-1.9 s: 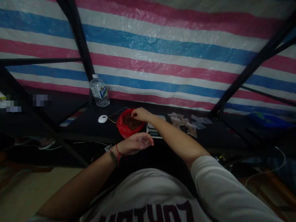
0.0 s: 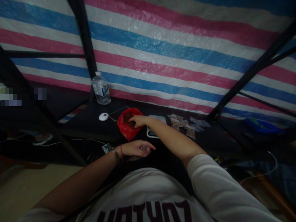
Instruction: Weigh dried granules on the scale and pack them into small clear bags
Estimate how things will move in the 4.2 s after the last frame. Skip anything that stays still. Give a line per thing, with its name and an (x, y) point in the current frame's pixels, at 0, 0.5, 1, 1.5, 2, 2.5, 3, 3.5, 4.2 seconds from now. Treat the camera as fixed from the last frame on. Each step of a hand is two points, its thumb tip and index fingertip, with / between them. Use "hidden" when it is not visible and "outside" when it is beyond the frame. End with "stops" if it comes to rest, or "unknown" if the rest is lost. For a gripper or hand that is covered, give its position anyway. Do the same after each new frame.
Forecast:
right hand: (135, 127)/(128, 123) (135, 123)/(132, 123) (148, 114)/(144, 113) (158, 117)/(155, 116) (159, 117)/(156, 116) (160, 117)/(157, 116) (159, 114)/(157, 114) (152, 113)/(151, 112) (142, 113)/(139, 113)

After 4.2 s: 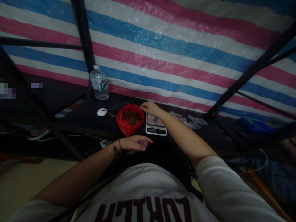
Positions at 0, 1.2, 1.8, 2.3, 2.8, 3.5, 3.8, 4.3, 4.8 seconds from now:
small clear zip bag with granules: (141, 145) (141, 146) (139, 145) (129, 131) (135, 129) (147, 123) (149, 132) (146, 129) (144, 127)
left hand: (147, 152)/(153, 144) (147, 153)/(153, 146) (144, 151)/(150, 145) (134, 136)/(138, 131) (142, 130)/(145, 127) (151, 129)/(150, 117) (152, 137)/(154, 123) (152, 133)/(150, 127) (150, 131)/(148, 125)
right hand: (141, 109)/(138, 109) (132, 120)/(128, 120) (145, 111)/(142, 110) (158, 114)/(155, 113) (158, 112)/(156, 111) (154, 121)/(150, 121) (149, 133)/(150, 134) (156, 118)/(155, 115) (155, 120)/(156, 113)

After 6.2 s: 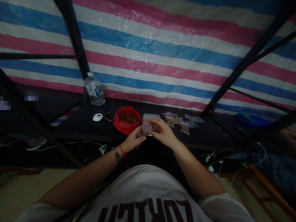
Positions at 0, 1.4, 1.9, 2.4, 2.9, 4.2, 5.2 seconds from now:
small clear zip bag with granules: (144, 131) (136, 136) (138, 144) (141, 140) (148, 132) (149, 133) (147, 136)
small portion of dried brown granules: (152, 126) (136, 141) (137, 149) (140, 143) (147, 134) (150, 135) (147, 139)
left hand: (146, 138)/(147, 128) (136, 126)/(146, 126) (142, 136)/(151, 138) (141, 133)/(148, 128) (143, 128)/(142, 128) (142, 129)/(142, 129) (144, 132)/(144, 133)
right hand: (150, 133)/(147, 121) (152, 119)/(152, 113) (143, 139)/(142, 134) (145, 134)/(145, 134) (150, 128)/(151, 129) (152, 127)/(152, 128) (148, 132)/(148, 132)

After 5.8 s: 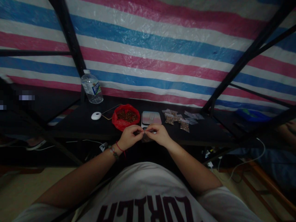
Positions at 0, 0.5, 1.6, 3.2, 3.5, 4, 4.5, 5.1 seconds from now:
small clear zip bag with granules: (146, 136) (148, 132) (171, 118) stops
small portion of dried brown granules: (147, 139) (149, 135) (170, 121) hidden hidden hidden hidden hidden
small portion of dried brown granules: hidden hidden hidden (130, 121) (130, 118) (133, 116) (134, 116) (136, 116)
left hand: (143, 132)/(144, 133) (142, 128)/(141, 130) (126, 117)/(129, 116) (128, 124)/(127, 121) (129, 121)/(130, 119) (129, 117)/(131, 115) (130, 116)/(133, 112) (128, 115)/(132, 110)
right hand: (145, 132)/(145, 133) (150, 126)/(151, 128) (172, 116)/(173, 113) unknown

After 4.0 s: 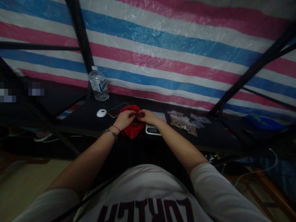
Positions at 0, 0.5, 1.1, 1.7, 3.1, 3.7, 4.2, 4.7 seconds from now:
empty small clear zip bag: (197, 124) (197, 124) (197, 124) (197, 124) hidden (196, 115) (150, 123) (152, 129)
small portion of dried brown granules: (138, 115) (141, 117) (142, 116) (159, 117) stops
left hand: (134, 116)/(136, 114) (136, 116)/(139, 112) (134, 114)/(137, 110) (134, 118)/(138, 116) (137, 120)/(139, 120) (138, 120)/(140, 119) (153, 132)/(152, 113) (156, 137)/(156, 120)
right hand: (139, 120)/(137, 114) (141, 121)/(139, 115) (141, 120)/(140, 114) (157, 118)/(158, 114) unknown

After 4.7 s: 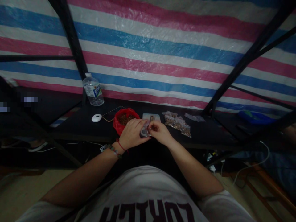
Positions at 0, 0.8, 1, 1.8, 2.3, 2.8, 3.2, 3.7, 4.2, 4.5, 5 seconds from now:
empty small clear zip bag: (145, 129) (148, 133) (147, 134) (143, 132) (146, 131) (144, 134) (144, 127) (148, 135) (149, 123) (149, 124) (146, 133)
left hand: (150, 137)/(149, 121) (150, 140)/(151, 127) (149, 139)/(151, 127) (148, 137)/(147, 125) (146, 134)/(147, 127) (143, 133)/(146, 127) (147, 132)/(141, 118) (150, 140)/(152, 125) (141, 124)/(140, 119) (142, 126)/(141, 120) (149, 142)/(150, 127)
right hand: (149, 132)/(148, 130) (148, 136)/(146, 135) (147, 137)/(147, 135) (148, 128)/(146, 131) (147, 123)/(146, 120) (149, 128)/(145, 125) (148, 129)/(147, 126) (150, 134)/(148, 137) (154, 127)/(152, 124) (154, 127)/(151, 128) (146, 136)/(145, 133)

